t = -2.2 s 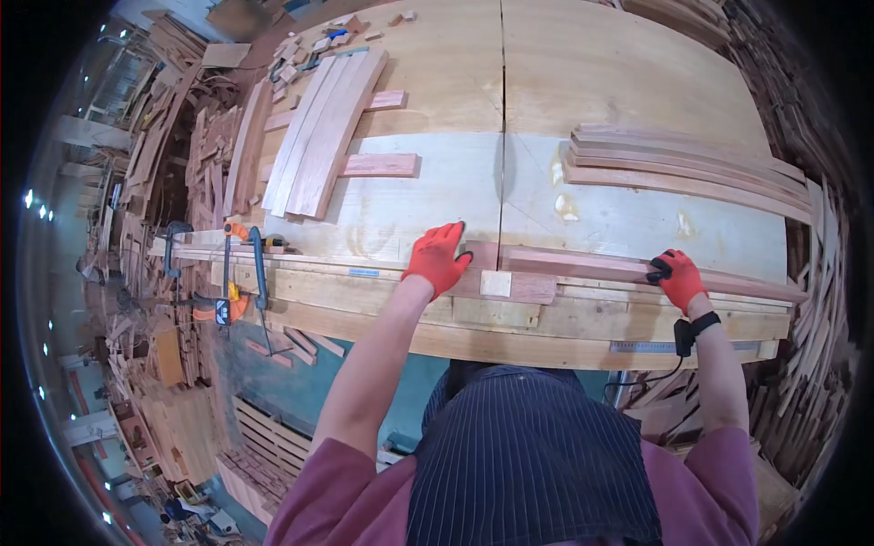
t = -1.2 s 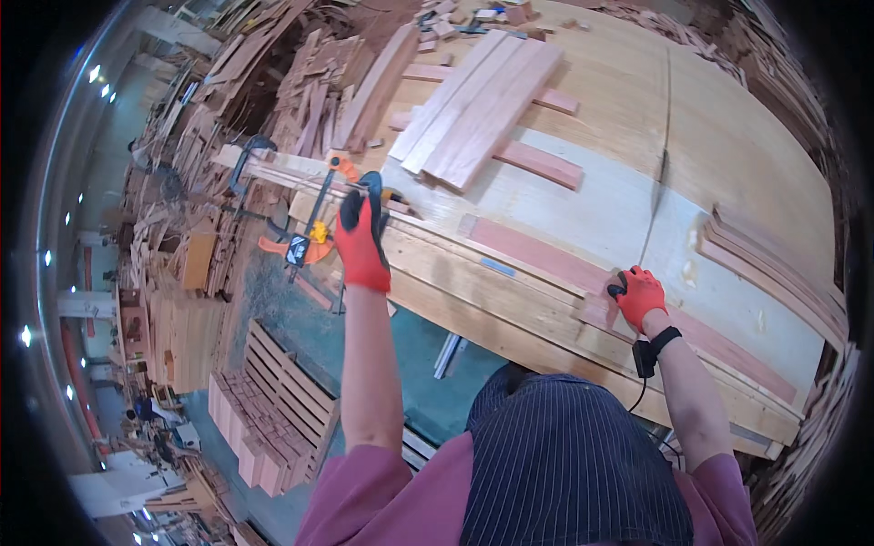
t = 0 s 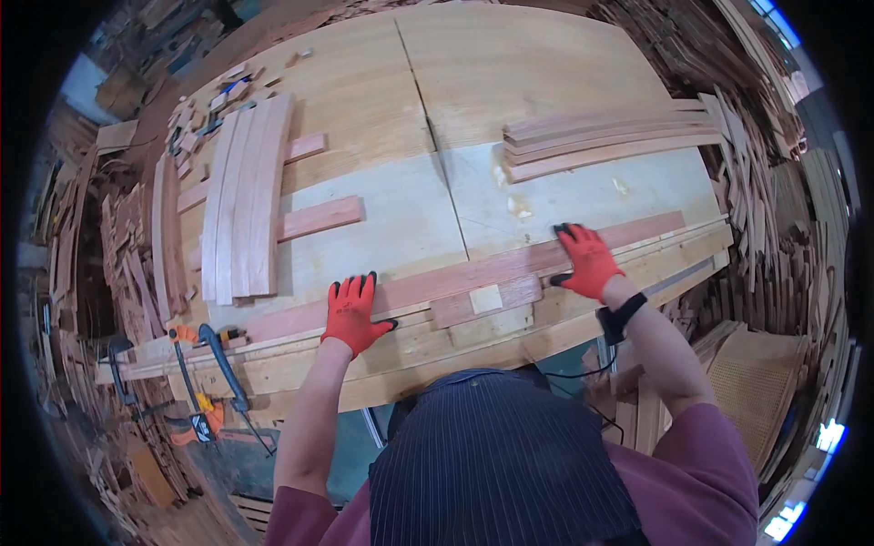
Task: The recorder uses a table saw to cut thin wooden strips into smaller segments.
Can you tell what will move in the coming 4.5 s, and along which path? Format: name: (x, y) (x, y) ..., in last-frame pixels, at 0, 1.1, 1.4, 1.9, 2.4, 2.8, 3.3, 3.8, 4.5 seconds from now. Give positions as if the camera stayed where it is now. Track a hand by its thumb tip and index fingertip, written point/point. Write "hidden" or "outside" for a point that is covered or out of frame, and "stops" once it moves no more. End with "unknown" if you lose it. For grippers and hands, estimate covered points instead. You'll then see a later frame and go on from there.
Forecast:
plywood table saw sled with fence: (448, 198) (445, 212) (444, 204) (429, 208) (422, 202) stops
pinkish wooden strips: (471, 276) (475, 274) (475, 266) (469, 267) (582, 240) (578, 241) (577, 244) (525, 257) (412, 278)
cut wooden strip segments: hidden hidden hidden hidden (356, 302) (299, 194) (282, 200) stops
left hand: (388, 324)/(367, 276) (382, 323)/(363, 277) (382, 316)/(358, 272) (385, 316)/(360, 276) (355, 310)/(338, 293) (302, 190)/(286, 187) (291, 219)/(274, 191) (258, 282)/(221, 270) (266, 400)/(237, 406)
right hand: (551, 284)/(554, 230) (575, 273)/(579, 231) (566, 272)/(578, 227) (563, 274)/(574, 231) (565, 270)/(574, 228) (568, 273)/(576, 227) (587, 259)/(581, 227) (547, 259)/(543, 238) (409, 288)/(408, 273)

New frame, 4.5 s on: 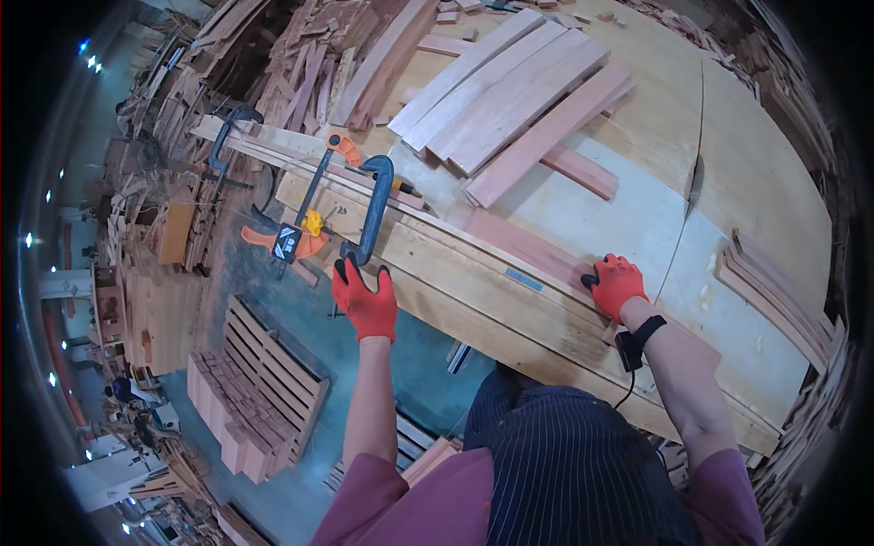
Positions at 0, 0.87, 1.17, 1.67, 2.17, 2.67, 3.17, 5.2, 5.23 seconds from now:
plywood table saw sled with fence: (649, 225) (649, 225) (649, 225) (649, 225) (649, 225) (660, 240) (656, 241) (646, 229) (646, 229)
pinkish wooden strips: (601, 283) (604, 287) (590, 279) (569, 263) (600, 291) (605, 295) (604, 298) (544, 111) (532, 100)
cut wooden strip segments: (553, 132) (548, 116) (544, 116) (556, 111) stops
left hand: (386, 270)/(352, 253) (539, 149)/(532, 114) (555, 144)/(543, 105) (541, 252)/(527, 207) (549, 303)/(569, 257) (546, 297)/(567, 251) (545, 290)/(567, 245) (540, 134)/(534, 97) (531, 119)/(522, 85)
right hand: (593, 288)/(600, 275) (594, 298)/(601, 276) (590, 289)/(597, 266) (546, 265)/(556, 254) (699, 395)/(722, 376) (704, 398)/(715, 388) (706, 393)/(716, 387) (677, 348)/(687, 328) (677, 349)/(687, 328)

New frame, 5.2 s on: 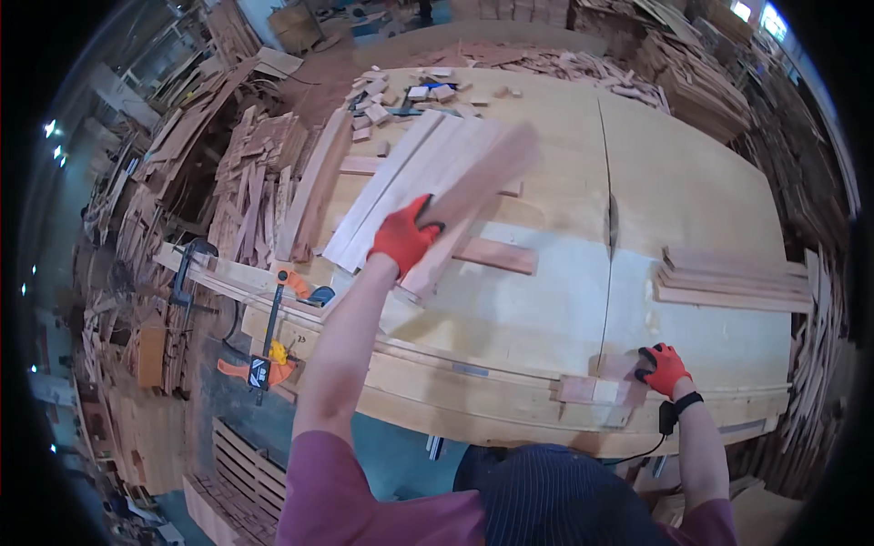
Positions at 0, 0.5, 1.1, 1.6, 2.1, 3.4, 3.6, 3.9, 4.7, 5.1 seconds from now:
pinkish wooden strips: (430, 218) (405, 194) (378, 173) (385, 171) stops
short wooden offcut: (621, 366) (629, 374) (631, 377) (737, 294) hidden hidden hidden hidden hidden hidden
pinkish wooden strips: hidden hidden hidden hidden (714, 274) (742, 277) (747, 281) (742, 313) (709, 359) (707, 366)
left hand: (438, 230)/(426, 198) (411, 223)/(388, 190) (383, 199)/(362, 171) (339, 222)/(307, 217) (366, 280)/(351, 277) (571, 399)/(553, 374) (611, 402)/(607, 371) (649, 370)/(637, 360) (639, 419)/(634, 378) (530, 390)/(543, 350)
right hand: (641, 378)/(646, 356) (643, 386)/(649, 365) (644, 390)/(649, 369) (749, 317)/(747, 292) (702, 336)/(704, 291) (689, 292)/(686, 262) (692, 292)/(690, 268) (716, 334)/(713, 306) (726, 356)/(726, 321) (686, 371)/(688, 354)

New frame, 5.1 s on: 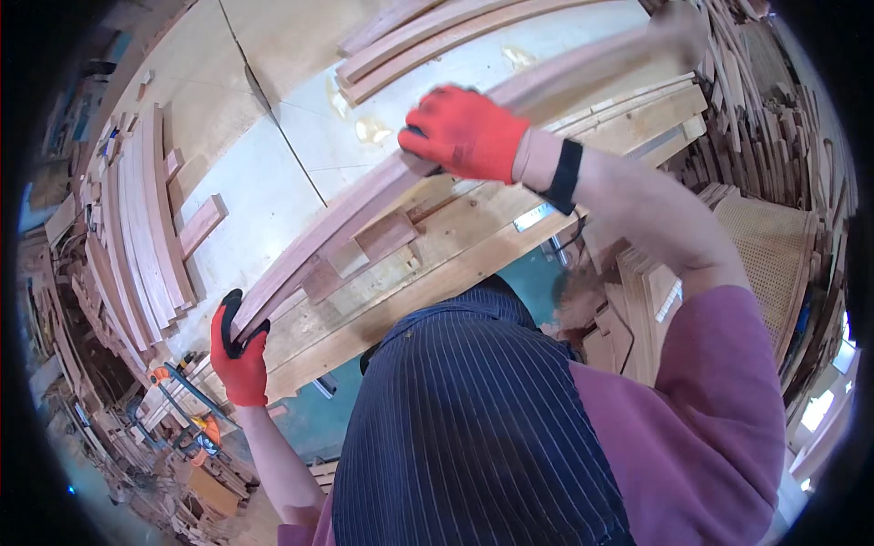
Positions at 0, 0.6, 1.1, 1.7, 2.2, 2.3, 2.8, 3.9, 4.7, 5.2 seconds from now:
pinkish wooden strips: (457, 130) (461, 140) (463, 133) (463, 133) (463, 133) (463, 133) (445, 143) (505, 145) (503, 129) (489, 111)
left hand: (263, 331)/(235, 296) (283, 280)/(259, 250) (292, 271)/(277, 251) (534, 204)/(539, 213) (306, 307)/(317, 288) (279, 301)/(288, 293) (266, 269)/(253, 270) (293, 278)/(277, 263) (297, 403)/(282, 398) (371, 471)/(357, 467)
right hand: (440, 153)/(412, 139) (479, 154)/(463, 111) (473, 85)/(475, 83) (468, 104)/(471, 77) (647, 264)/(634, 222) (632, 272)/(616, 230) (465, 141)/(461, 111) (492, 182)/(479, 124) (484, 174)/(477, 121) (478, 168)/(475, 113)

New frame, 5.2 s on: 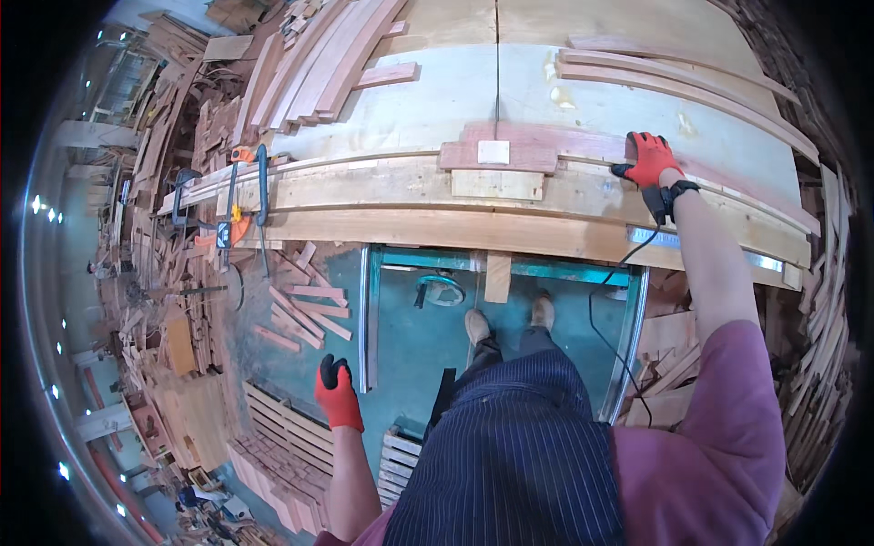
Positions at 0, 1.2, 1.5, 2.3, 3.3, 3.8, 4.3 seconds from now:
pinkish wooden strips: (642, 153) (654, 173) (669, 181) (524, 150) (497, 158) (507, 167) (507, 157)
left hand: (342, 367)/(332, 355) (451, 151)/(432, 125) (484, 147)/(474, 125) (229, 150)/(226, 152) (416, 169)/(410, 126) (409, 175)/(405, 133) (409, 170)/(405, 129)
right hand: (619, 171)/(634, 134) (655, 164)/(650, 144) (681, 170)/(675, 153) (483, 144)/(490, 134) (575, 163)/(585, 120) (624, 186)/(631, 142) (622, 184)/(631, 141)

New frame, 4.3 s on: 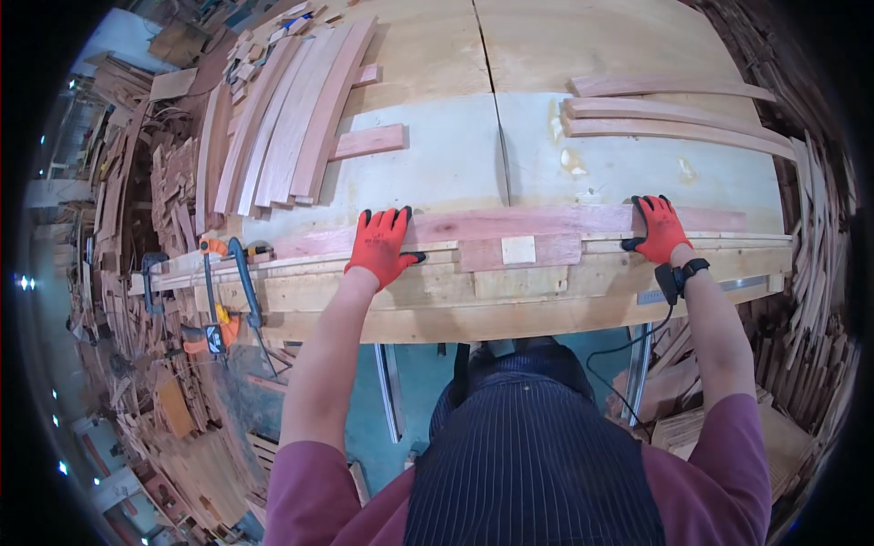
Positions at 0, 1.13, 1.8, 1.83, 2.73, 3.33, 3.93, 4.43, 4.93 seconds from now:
plywood table saw sled with fence: (494, 143) (475, 145) (487, 150) stops
pinkish wooden strips: (512, 222) (514, 218) (638, 215) (639, 215) (639, 224) (633, 221) (590, 220) (432, 229) (421, 233)
cut wooden strip segments: hidden hidden (356, 170) (345, 158) (285, 120) (270, 131) stops
left hand: (416, 257)/(404, 209) (415, 249)/(403, 213) (346, 182)/(335, 161) (334, 165)/(324, 144) (289, 130)/(256, 113) (284, 142)/(252, 123) (268, 231)/(234, 223) (255, 302)/(219, 299) (293, 251)/(256, 229)
right hand: (632, 246)/(639, 199) (617, 245)/(635, 202) (624, 249)/(638, 204) (625, 249)/(638, 204) (629, 255)/(641, 206) (632, 247)/(639, 201) (615, 221)/(611, 201) (440, 234)/(439, 217) (399, 241)/(403, 229)

